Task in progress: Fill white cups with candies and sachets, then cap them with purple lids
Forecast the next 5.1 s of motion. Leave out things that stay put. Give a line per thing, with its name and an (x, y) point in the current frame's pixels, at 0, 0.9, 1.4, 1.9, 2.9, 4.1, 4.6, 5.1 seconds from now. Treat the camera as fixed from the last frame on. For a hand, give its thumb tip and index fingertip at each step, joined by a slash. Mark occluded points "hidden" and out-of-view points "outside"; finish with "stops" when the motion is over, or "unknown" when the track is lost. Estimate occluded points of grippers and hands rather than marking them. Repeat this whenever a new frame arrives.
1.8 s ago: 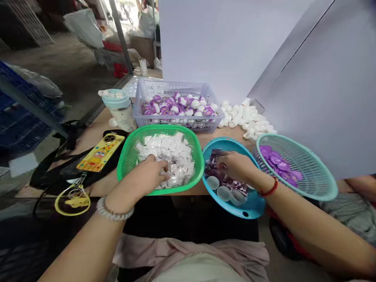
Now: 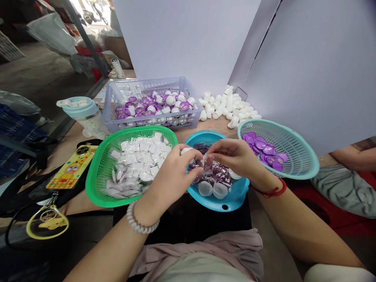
white plastic cup: hidden (217, 163) (214, 172) (199, 175) (211, 181) (192, 128) hidden hidden
purple lid: hidden hidden hidden hidden (211, 171) (186, 125) hidden hidden
white sachet: (187, 152) (223, 158) (214, 169) (200, 174) hidden hidden hidden hidden
dark red wrapped candy: (207, 161) (227, 155) hidden hidden hidden hidden hidden hidden
left hand: (199, 167)/(202, 160) (237, 172)/(224, 156) (215, 168)/(218, 169) (203, 178)/(200, 164) (209, 181)/(213, 161) (125, 155)/(133, 151) (110, 165)/(121, 161) (144, 173)/(144, 165)
right hand: (206, 156)/(208, 156) (235, 173)/(238, 160) (261, 147)/(253, 139) unknown

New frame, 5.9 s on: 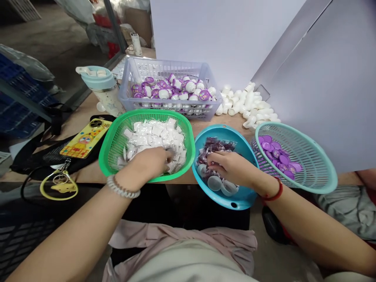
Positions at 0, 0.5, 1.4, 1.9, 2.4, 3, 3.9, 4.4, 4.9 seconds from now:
white plastic cup: (203, 171) (203, 171) (219, 166) (229, 163) (230, 182) (223, 185) (225, 181) (222, 181) (219, 164)
purple lid: hidden hidden hidden hidden hidden (303, 168) (231, 174) (224, 171) (221, 155)
white sachet: hidden (205, 156) (237, 157) (247, 159) (245, 177) (233, 183) hidden hidden hidden
dark red wrapped candy: hidden (216, 152) (244, 156) hidden hidden hidden hidden hidden hidden
left hand: (166, 167)/(171, 165) (201, 155)/(205, 144) (227, 155)/(234, 150) (246, 175)/(248, 158) (255, 185)/(246, 183) (236, 177)/(217, 172) (230, 192)/(230, 166) (231, 187)/(218, 173) (202, 176)/(199, 155)
right hand: (211, 165)/(209, 168) (218, 167)/(216, 163) (250, 160)/(257, 155) (246, 168)/(248, 170) (253, 192)/(250, 189) (295, 174)/(294, 173) (224, 191)/(229, 177) (225, 188)/(228, 171) (217, 169)/(218, 151)

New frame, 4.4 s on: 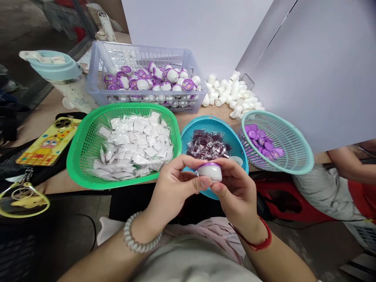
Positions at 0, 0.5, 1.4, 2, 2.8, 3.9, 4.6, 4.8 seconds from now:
white plastic cup: (210, 174) (203, 157) hidden hidden hidden hidden hidden hidden
white plastic cup: (204, 176) (204, 176) (204, 176) (204, 176) (207, 176) (230, 168) (225, 173) (218, 173)
purple lid: (210, 164) (205, 148) hidden hidden hidden hidden hidden hidden
white sachet: hidden hidden hidden (158, 146) (232, 148) hidden hidden hidden
left hand: (217, 180)/(204, 167) (188, 172)/(183, 150) (134, 173)/(152, 164) (160, 145)/(161, 136) (204, 180)/(214, 175) (233, 170)/(239, 166) (226, 178)/(234, 170) (218, 177)/(224, 175)
right hand: (211, 182)/(214, 164) (202, 163)/(201, 143) (168, 84)/(171, 79) (205, 158)/(199, 154) (242, 146)/(238, 145) (242, 179)/(240, 160) (269, 169)/(281, 155) (269, 155)/(265, 147)

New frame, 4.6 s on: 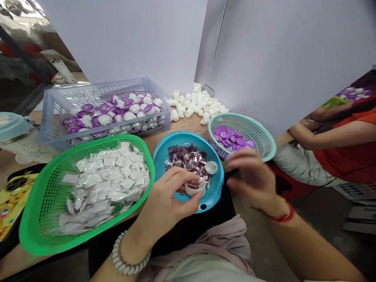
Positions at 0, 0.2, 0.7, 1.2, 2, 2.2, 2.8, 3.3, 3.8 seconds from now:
white plastic cup: (195, 187) (188, 189) (188, 191) (187, 195) (184, 203) (179, 201) (172, 197) (165, 204) (164, 205)
purple lid: hidden hidden (243, 150) (195, 203) (179, 194) (174, 192) (166, 187) (161, 192) (160, 196)
dark red wrapped candy: (193, 186) (186, 188) (186, 193) hidden hidden hidden hidden hidden hidden
left hand: (196, 191)/(200, 182) (189, 193)/(191, 191) (192, 197)/(190, 190) (198, 207)/(190, 179) (184, 212)/(178, 192) (176, 210)/(171, 193) (174, 209)/(164, 195) (165, 215)/(154, 199) (166, 215)/(156, 202)
right hand: (232, 170)/(234, 157) (241, 151)/(237, 145) (243, 145)/(242, 144) (215, 208)/(204, 213) (180, 215)/(177, 192) (172, 223)/(176, 194) (162, 224)/(169, 192) (155, 233)/(163, 199) (168, 210)/(164, 180)

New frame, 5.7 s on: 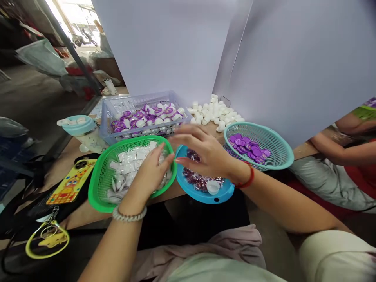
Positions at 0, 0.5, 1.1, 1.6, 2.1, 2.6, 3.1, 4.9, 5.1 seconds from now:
white plastic cup: (213, 186) (212, 186) (213, 182) (214, 184) (207, 171) (204, 167) (203, 169) (192, 179) (190, 180)
white sachet: hidden hidden hidden (152, 164) (194, 166) (201, 164) (199, 171) hidden hidden
dark red wrapped candy: hidden hidden hidden (203, 177) (198, 160) (202, 170) (201, 166) (193, 179) (191, 181)
left hand: (174, 156)/(169, 143) (146, 186)/(158, 176) (149, 173)/(151, 176) (156, 166)/(151, 169) (199, 166)/(195, 159) (196, 166)/(192, 161) (193, 166)/(200, 163) (197, 175)/(202, 170) (197, 177)/(198, 168)
right hand: (179, 165)/(168, 150) (212, 183)/(203, 173) (213, 177)/(206, 182) (212, 179)/(207, 186) (202, 171)/(202, 160) (206, 161)/(206, 153) (200, 171)/(197, 157) unknown

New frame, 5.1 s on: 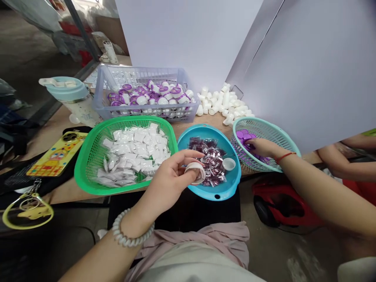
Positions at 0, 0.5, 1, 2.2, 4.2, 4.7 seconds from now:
purple lid: (250, 146) (236, 152) (201, 170) (198, 158) hidden hidden
left hand: (203, 170)/(206, 161) (201, 161)/(202, 156) (195, 175)/(200, 156) (200, 173)/(193, 160) (166, 148)/(170, 135) (184, 102)/(186, 94)
right hand: (242, 147)/(247, 147) (233, 156)/(236, 147) (198, 186)/(197, 159) (205, 169)/(202, 161) unknown

